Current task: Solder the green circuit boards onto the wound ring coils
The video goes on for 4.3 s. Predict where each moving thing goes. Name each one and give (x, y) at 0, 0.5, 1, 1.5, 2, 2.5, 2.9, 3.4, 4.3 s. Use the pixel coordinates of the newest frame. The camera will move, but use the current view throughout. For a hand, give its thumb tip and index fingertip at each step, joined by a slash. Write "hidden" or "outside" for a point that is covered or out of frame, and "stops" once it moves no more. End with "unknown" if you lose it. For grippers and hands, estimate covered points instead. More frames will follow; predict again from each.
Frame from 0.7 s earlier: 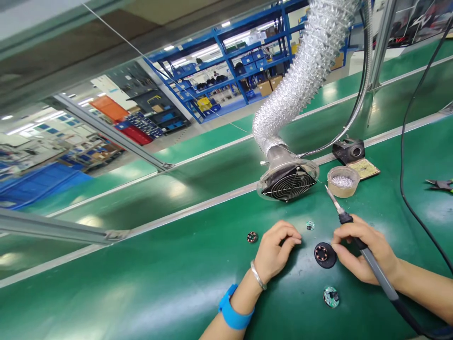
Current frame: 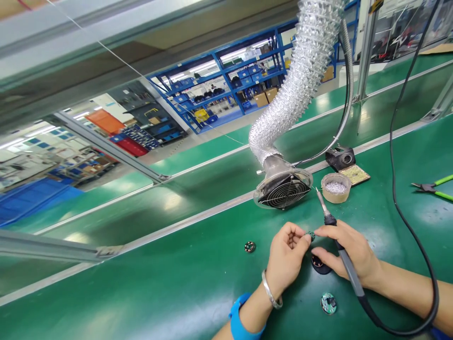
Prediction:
soldering iron: (343, 253) (338, 238) (336, 262) (336, 264) (337, 264) (339, 267) (345, 268) (367, 275) (360, 282)
round green circuit board: (311, 236) (318, 237) (313, 260) (318, 264) (317, 260) stops
left hand: (310, 237)/(304, 240) (313, 271)/(322, 258) (297, 262)/(301, 262) (321, 271)/(321, 264) (312, 265)/(314, 267) stops
right hand: (320, 247)/(317, 236) (329, 240)/(316, 234) (327, 264)/(312, 258) (327, 265)/(309, 260) (327, 262)/(311, 260) (327, 266)/(312, 266) (333, 265)/(313, 262) (352, 278)/(332, 264) (345, 279)/(330, 274)

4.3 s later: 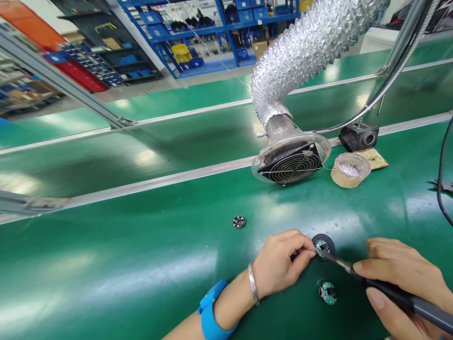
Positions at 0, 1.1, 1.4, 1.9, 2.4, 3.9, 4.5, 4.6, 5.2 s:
soldering iron: (400, 297) (352, 271) (352, 275) (396, 273) (392, 273) (352, 260) (351, 267) (352, 267) (396, 268)
left hand: (309, 252)/(315, 256) (314, 255)/(312, 258) (311, 256)/(309, 258) (311, 254)/(312, 260) (310, 255)/(311, 261) (318, 258)/(319, 259) (313, 253)/(314, 258) (311, 253)/(313, 259) (309, 256)/(313, 260)
right hand: (371, 285)/(355, 279) (336, 256)/(316, 253) (336, 259)/(315, 254) (370, 274)/(355, 268) (366, 273)/(354, 270) (331, 249)/(319, 245) (335, 254)/(318, 253) (335, 253)/(318, 253) (372, 268)/(358, 268)

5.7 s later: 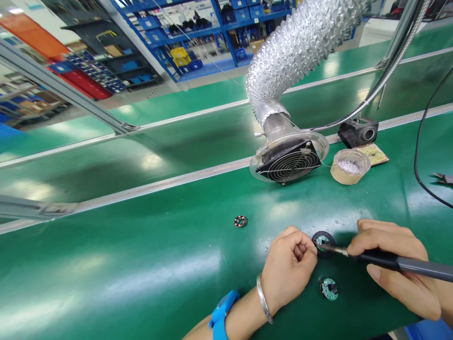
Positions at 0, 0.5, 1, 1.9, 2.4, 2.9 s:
soldering iron: (393, 262) (392, 262) (402, 260) (361, 250) (352, 251) (354, 248)
round green circuit board: (323, 244) (323, 243) (323, 244) (329, 243) (325, 248) (317, 259)
left hand: (309, 254)/(314, 259) (309, 253)/(314, 258) (309, 253)/(314, 258) (318, 248)/(322, 248) (316, 252)/(326, 247) (318, 272)/(317, 269)
right hand: (368, 261)/(354, 263) (366, 263)/(353, 265) (377, 260)/(358, 248) (335, 251)/(324, 238) (330, 249)/(318, 239) (338, 243)/(321, 236)

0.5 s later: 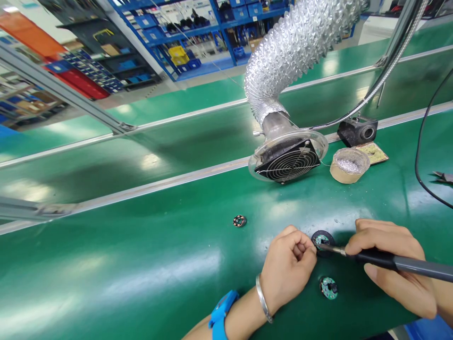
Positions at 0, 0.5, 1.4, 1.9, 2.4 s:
soldering iron: (391, 261) (401, 259) (360, 249) (351, 250) (353, 247)
round green circuit board: (322, 242) (322, 243) (328, 243) (325, 247) (317, 258)
left hand: (309, 253)/(314, 258) (309, 252)/(313, 257) (317, 247)/(321, 248) (315, 251)/(325, 246) (317, 271)/(316, 268)
right hand: (365, 262)/(352, 264) (376, 259)/(357, 247) (334, 250)/(323, 238) (329, 248)/(317, 238) (338, 242)/(321, 235)

